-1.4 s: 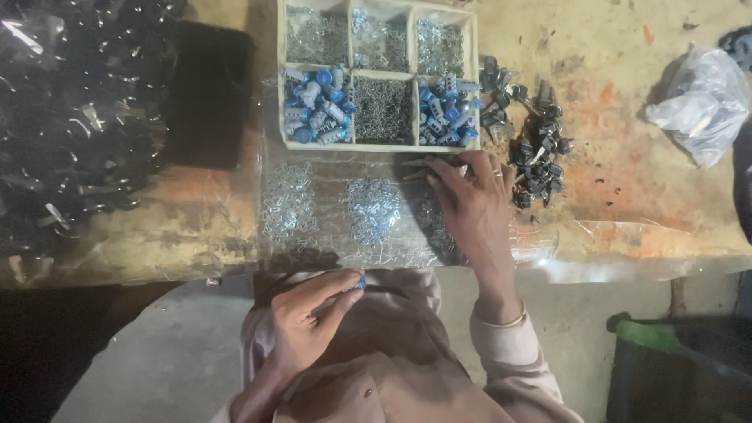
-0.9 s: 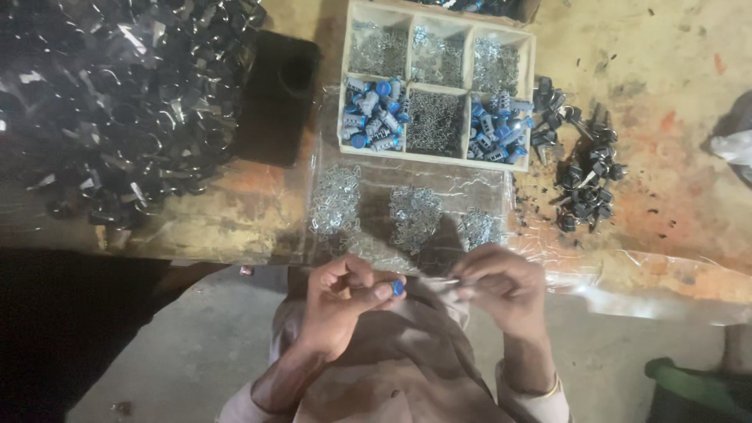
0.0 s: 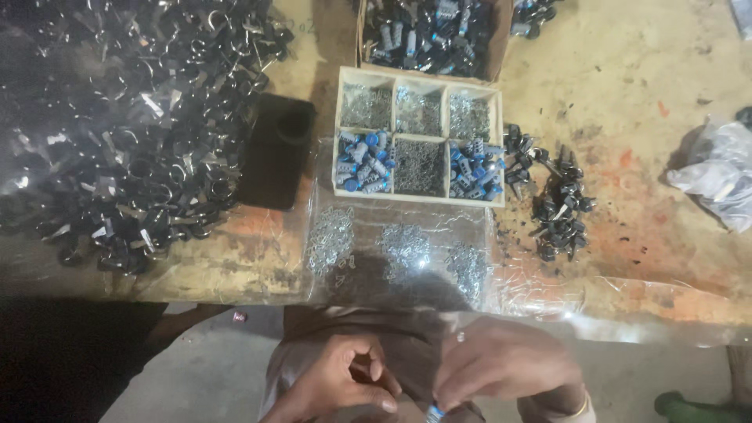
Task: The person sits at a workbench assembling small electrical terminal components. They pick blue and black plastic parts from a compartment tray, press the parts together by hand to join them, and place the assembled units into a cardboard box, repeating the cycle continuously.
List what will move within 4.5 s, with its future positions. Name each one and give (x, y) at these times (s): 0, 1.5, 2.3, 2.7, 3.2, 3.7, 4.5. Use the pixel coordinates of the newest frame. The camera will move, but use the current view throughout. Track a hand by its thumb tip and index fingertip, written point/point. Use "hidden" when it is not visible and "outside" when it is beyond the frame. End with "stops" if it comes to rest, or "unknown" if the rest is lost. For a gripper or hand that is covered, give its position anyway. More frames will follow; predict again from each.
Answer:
blue-capped grey cylinder: hidden hidden hidden (409, 166) (402, 152) (404, 152) (406, 165)
left hand: (390, 395)/(367, 374) (485, 151)/(478, 143) (447, 154)/(449, 138) (406, 173)/(406, 154) (397, 166)/(400, 145) (399, 164)/(399, 144) (404, 175)/(400, 158)
right hand: (463, 394)/(450, 394) (555, 242)/(563, 234) (459, 230)/(463, 212) (440, 189)/(443, 178) (429, 160)/(432, 151) (432, 150)/(437, 139) (420, 166)/(412, 158)

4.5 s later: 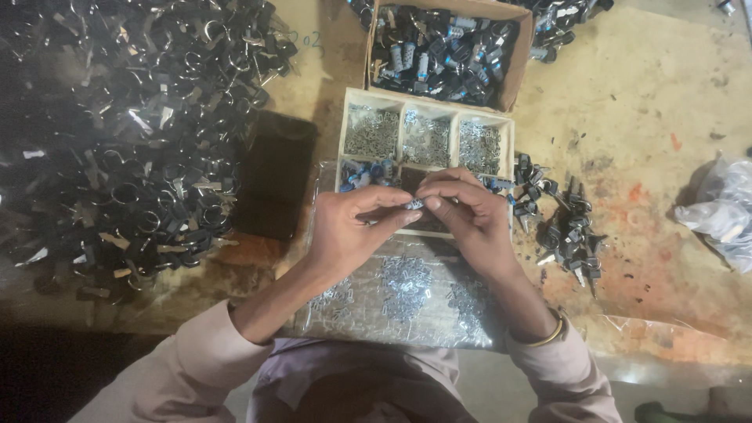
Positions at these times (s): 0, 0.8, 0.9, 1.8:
right hand: (428, 206)/(420, 197) (433, 201)/(431, 192) (433, 198)/(435, 194) (425, 205)/(417, 201)

